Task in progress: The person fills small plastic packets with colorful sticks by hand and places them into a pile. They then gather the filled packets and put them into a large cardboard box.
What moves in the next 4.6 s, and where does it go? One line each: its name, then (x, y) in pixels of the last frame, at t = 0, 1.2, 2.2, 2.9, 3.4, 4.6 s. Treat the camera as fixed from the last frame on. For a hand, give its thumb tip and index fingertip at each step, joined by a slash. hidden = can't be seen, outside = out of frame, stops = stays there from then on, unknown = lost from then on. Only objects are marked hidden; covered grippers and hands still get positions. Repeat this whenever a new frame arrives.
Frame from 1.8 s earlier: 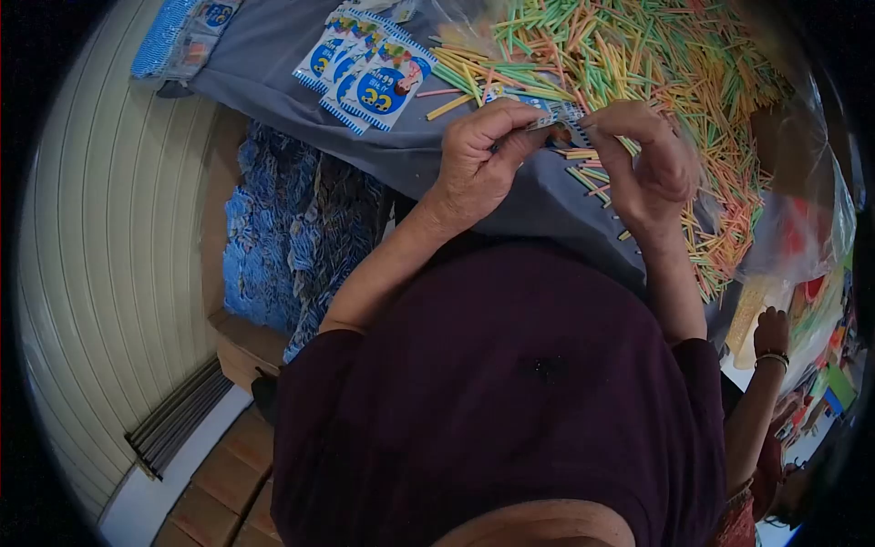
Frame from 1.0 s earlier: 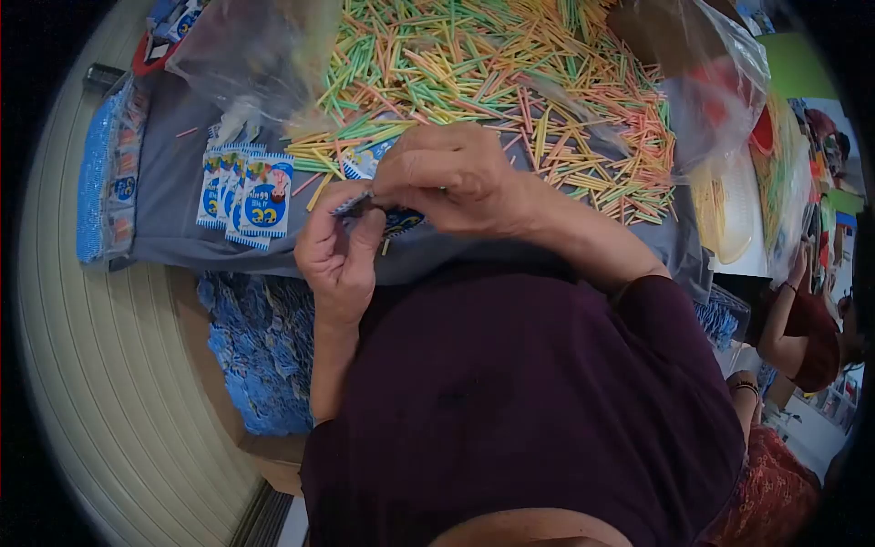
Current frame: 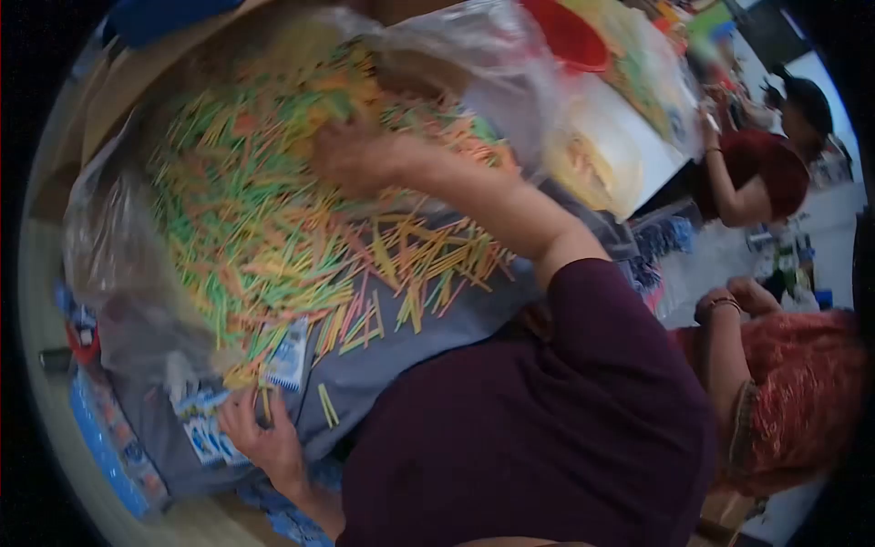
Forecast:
blue and white plastic packet: (286, 356) (286, 356) (286, 356) (287, 347) (285, 349) (283, 316)
bunch of colorful sticks: hidden (310, 163) (317, 190) (320, 158) (323, 171) hidden
left hand: (266, 393)/(243, 379) (300, 361)/(282, 350) (306, 355)/(296, 347) (285, 360)/(281, 355) (286, 366)/(283, 368) (292, 317)/(283, 302)
right hand: (349, 178)/(331, 168) (290, 184)/(300, 176) (292, 214)/(289, 204) (290, 173)/(287, 168) (300, 161)/(279, 176) (247, 295)/(238, 293)

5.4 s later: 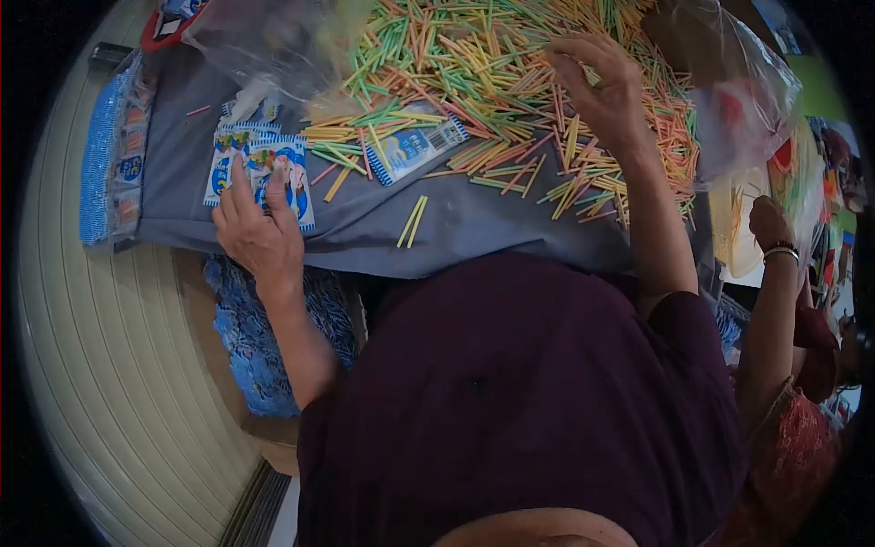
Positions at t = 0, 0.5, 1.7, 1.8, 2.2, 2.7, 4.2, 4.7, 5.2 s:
blue and white plastic packet: (414, 146) (414, 146) (437, 135) (437, 137) (438, 139) (435, 142) (273, 190) (281, 194) (281, 194)
bunch of colorful sticks: hidden hidden outside (603, 3) (645, 23) (620, 24) hidden hidden hidden
left hand: (274, 175)/(245, 155) (280, 175)/(251, 157) (424, 147)/(425, 141) (438, 158)/(444, 146) (432, 157)/(435, 140) (423, 160)/(423, 149) (270, 191)/(251, 184) (406, 170)/(402, 149) (408, 169)/(405, 151)
right hand: (553, 56)/(550, 45) (558, 48)/(559, 19) (559, 2)/outside (576, 3)/outside (610, 11)/outside (578, 10)/(569, 2) (544, 17)/(522, 12) (602, 25)/(607, 11) (578, 17)/(585, 9)

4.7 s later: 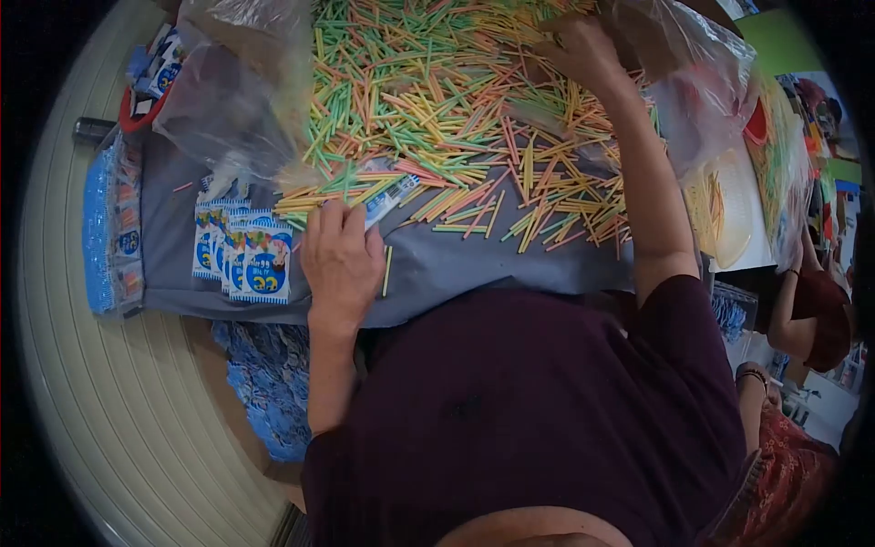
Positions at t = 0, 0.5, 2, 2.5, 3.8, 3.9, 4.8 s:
blue and white plastic packet: (379, 200) (379, 200) (392, 196) (392, 202) (413, 153) (400, 162) (267, 261)
bunch of colorful sticks: hidden hidden (538, 46) (557, 53) hidden hidden hidden
left hand: (371, 230)/(364, 211) (374, 228)/(368, 213) (375, 214)/(376, 210) (370, 217)/(368, 210) (389, 178)/(391, 157) (386, 177)/(390, 160) (252, 263)/(235, 251)
right hand: (543, 42)/(547, 24) (521, 37)/(528, 27) (499, 53)/(498, 45) (535, 39)/(516, 29) (409, 107)/(364, 75) (400, 150)/(363, 103) (428, 192)/(406, 170)

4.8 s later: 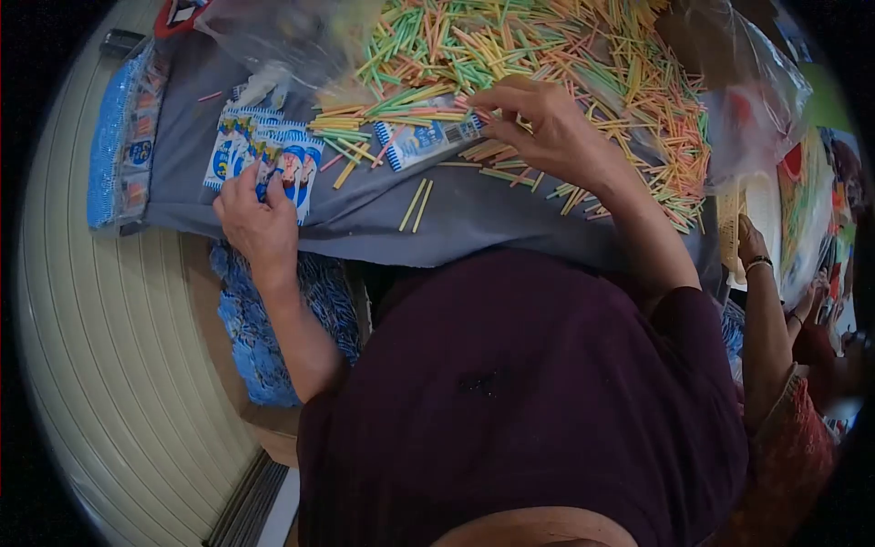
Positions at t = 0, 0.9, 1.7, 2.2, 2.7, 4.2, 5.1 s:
blue and white plastic packet: (428, 135) (428, 135) (428, 135) (428, 135) (440, 122) (508, 57) (276, 164)
left hand: (274, 177)/(257, 161) (424, 154)/(426, 139) (431, 158)/(432, 143) (434, 156)/(436, 155) (423, 155)/(426, 142) (478, 75)/(485, 60) (278, 174)/(250, 150)
right hand: (488, 129)/(470, 102) (514, 74)/(516, 44) (516, 50)/(523, 33) (541, 13)/outside (568, 3)/(534, 4) (548, 14)/outside (547, 70)/(546, 49)

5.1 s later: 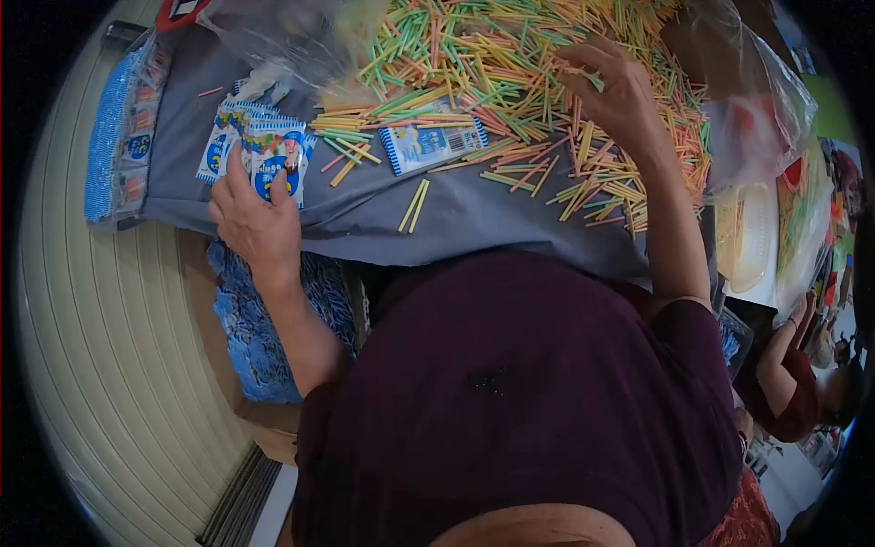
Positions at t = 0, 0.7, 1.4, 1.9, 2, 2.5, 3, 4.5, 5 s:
blue and white plastic packet: (432, 141) (432, 141) (432, 141) (432, 141) (448, 130) (448, 121) (499, 93) (507, 63) (514, 49)
bunch of colorful sticks: hidden hidden hidden (569, 12) (559, 13) (597, 36) (591, 53) (556, 36) hidden
left hand: (278, 173)/(250, 149) (436, 159)/(439, 150) (435, 156)/(440, 142) (432, 160)/(436, 143) (429, 158)/(431, 148) (437, 148)/(432, 134) (487, 114)/(480, 105) (504, 72)/(507, 57) (500, 54)/(509, 43)
right hand: (553, 77)/(552, 56) (518, 68)/(498, 38) (536, 68)/(528, 45) (532, 23)/(524, 22) (524, 24)/(510, 13) (572, 10)/(528, 12) (589, 20)/(496, 40) (517, 11)/(472, 36) outside

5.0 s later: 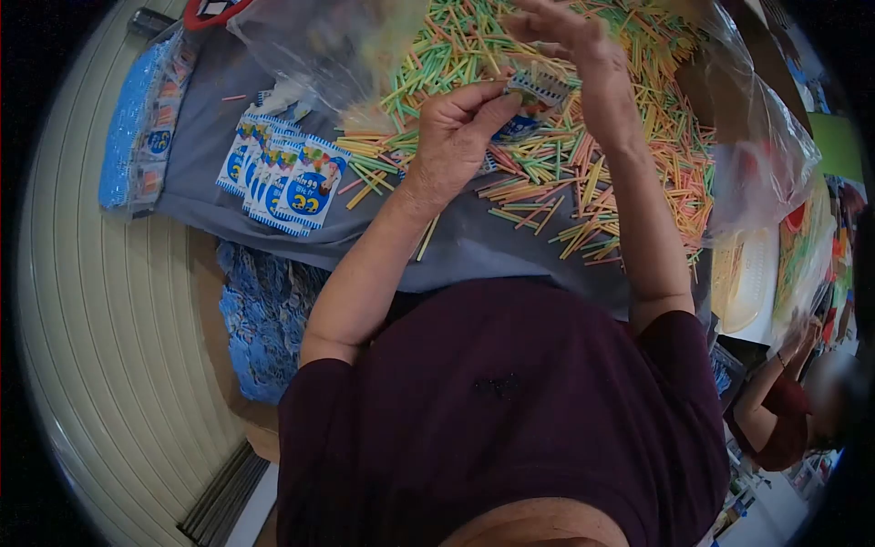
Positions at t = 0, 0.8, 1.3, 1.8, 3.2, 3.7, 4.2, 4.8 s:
blue and white plastic packet: (530, 98) (400, 178) (315, 188) stops
bunch of colorful sticks: hidden hidden hidden hidden hidden hidden (570, 102) (600, 79)
left hand: (517, 101)/(526, 90) (410, 183)/(405, 158) (393, 196)/(390, 171) (449, 193)/(455, 181) (452, 195)/(456, 177) (449, 191)/(451, 175) (461, 180)/(456, 175) (446, 186)/(448, 181)
right hand: (582, 21)/outside (463, 158)/(445, 122) (536, 178)/(529, 121) (603, 99)/(607, 82) (559, 98)/(559, 80) (584, 143)/(571, 117) (565, 117)/(559, 90) (549, 85)/(542, 82)

